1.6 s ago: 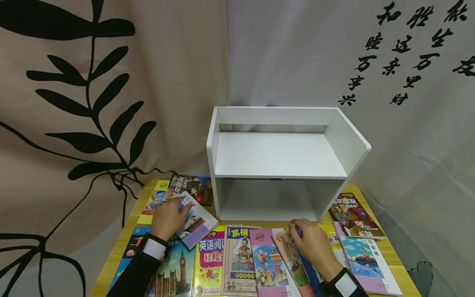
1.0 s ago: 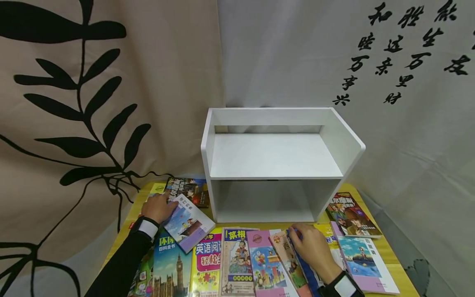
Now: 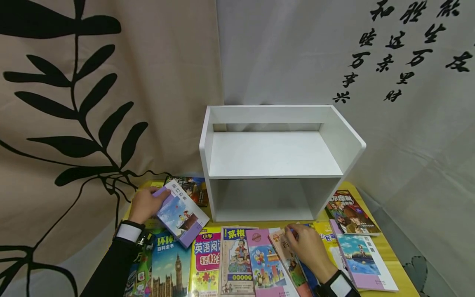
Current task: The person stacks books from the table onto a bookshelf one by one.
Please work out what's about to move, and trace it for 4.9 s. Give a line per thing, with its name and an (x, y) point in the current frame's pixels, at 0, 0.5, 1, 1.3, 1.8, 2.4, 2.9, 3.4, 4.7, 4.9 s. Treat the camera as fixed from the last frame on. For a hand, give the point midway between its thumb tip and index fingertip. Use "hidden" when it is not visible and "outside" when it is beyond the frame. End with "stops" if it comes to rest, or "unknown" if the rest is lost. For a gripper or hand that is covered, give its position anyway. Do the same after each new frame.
purple and white book: (180, 214) (173, 210) (201, 202) (230, 209) (245, 209) (252, 208) (251, 202) (256, 203) (274, 180) (274, 179)
left hand: (165, 191) (169, 190) (180, 188) (202, 192) (217, 196) (225, 209) (224, 206) (231, 206) (249, 188) (249, 186)
right hand: (287, 231) (279, 228) (266, 222) (259, 224) (274, 217) (282, 212) (295, 201) (290, 211) (305, 190) (305, 190)

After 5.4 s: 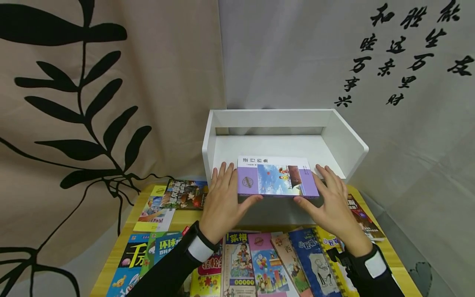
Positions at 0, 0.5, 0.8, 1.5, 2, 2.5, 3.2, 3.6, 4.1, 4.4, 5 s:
purple and white book: (276, 177) (277, 167) (277, 164) (275, 158) stops
blue and black book with a cartoon rabbit: (129, 265) (129, 265) (129, 265) (129, 265) (129, 265) (129, 265) (129, 265) (129, 265) (137, 261) (136, 261) (135, 253)
left hand: (250, 183) (253, 174) (252, 169) (251, 164) (249, 168) (248, 197) (164, 223) (137, 241) (134, 251) (133, 245) (119, 230)
right hand: (306, 186) (305, 177) (304, 172) (303, 166) (307, 168) (304, 200) (302, 227) (299, 232) stops

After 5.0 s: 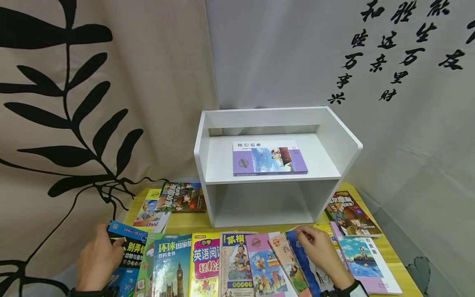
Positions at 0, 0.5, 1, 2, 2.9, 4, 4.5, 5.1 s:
blue and black book with a cartoon rabbit: (127, 261) (133, 240) (172, 231) (242, 228) (243, 228) (253, 214) (256, 221) (259, 220)
left hand: (113, 237) (111, 217) (156, 214) (203, 207) (221, 216) (220, 220) (227, 230) (236, 225)
right hand: (296, 231) (289, 229) (255, 228) (272, 229) (286, 219) (291, 229) (291, 236) (289, 230)

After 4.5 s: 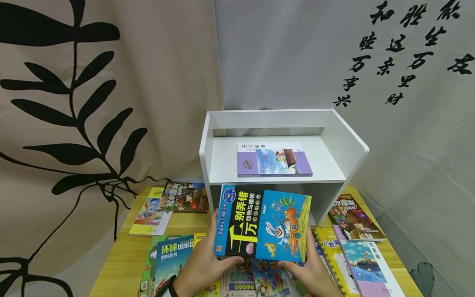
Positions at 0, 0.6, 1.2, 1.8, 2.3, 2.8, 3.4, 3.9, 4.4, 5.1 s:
blue and black book with a cartoon rabbit: (263, 224) (264, 222) (267, 225) (268, 225) (268, 221) (266, 216) (267, 211) (266, 208) stops
left hand: (230, 231) (239, 226) (247, 228) (247, 231) (248, 229) (246, 226) (247, 222) (246, 219) stops
right hand: (294, 239) (292, 232) (292, 235) (296, 234) (294, 233) (292, 228) (291, 223) (289, 219) stops

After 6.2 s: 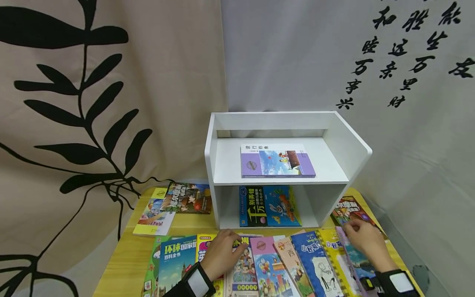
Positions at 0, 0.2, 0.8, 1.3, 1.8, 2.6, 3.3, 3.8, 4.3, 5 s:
red-brown Sherlock Holmes book: (352, 214) (352, 214) (355, 218) (359, 216) (409, 192) (334, 198) (277, 226) (270, 208) (269, 202) (281, 191)
left hand: (247, 246) (247, 246) (245, 246) (245, 245) (248, 245) (253, 216) (258, 215) (236, 198) (233, 195) (250, 198)
right hand: (350, 225) (367, 220) (368, 225) (383, 220) (425, 204) (360, 193) (300, 219) (320, 207) (299, 219) (314, 207)

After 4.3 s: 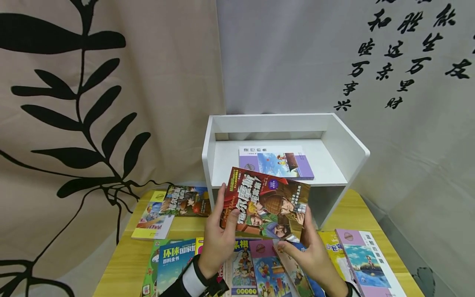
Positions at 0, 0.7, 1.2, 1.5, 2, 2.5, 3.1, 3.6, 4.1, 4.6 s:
red-brown Sherlock Holmes book: (265, 204) (277, 193) (278, 188) (279, 188) (280, 185) (279, 179) (278, 172) (276, 167) (275, 164) (275, 161)
left hand: (231, 198) (247, 200) (250, 191) (252, 192) (253, 190) (251, 185) (253, 179) (252, 175) stops
right hand: (298, 221) (312, 209) (313, 196) (311, 196) (312, 193) (311, 189) (309, 182) (306, 176) (305, 173) (304, 171)

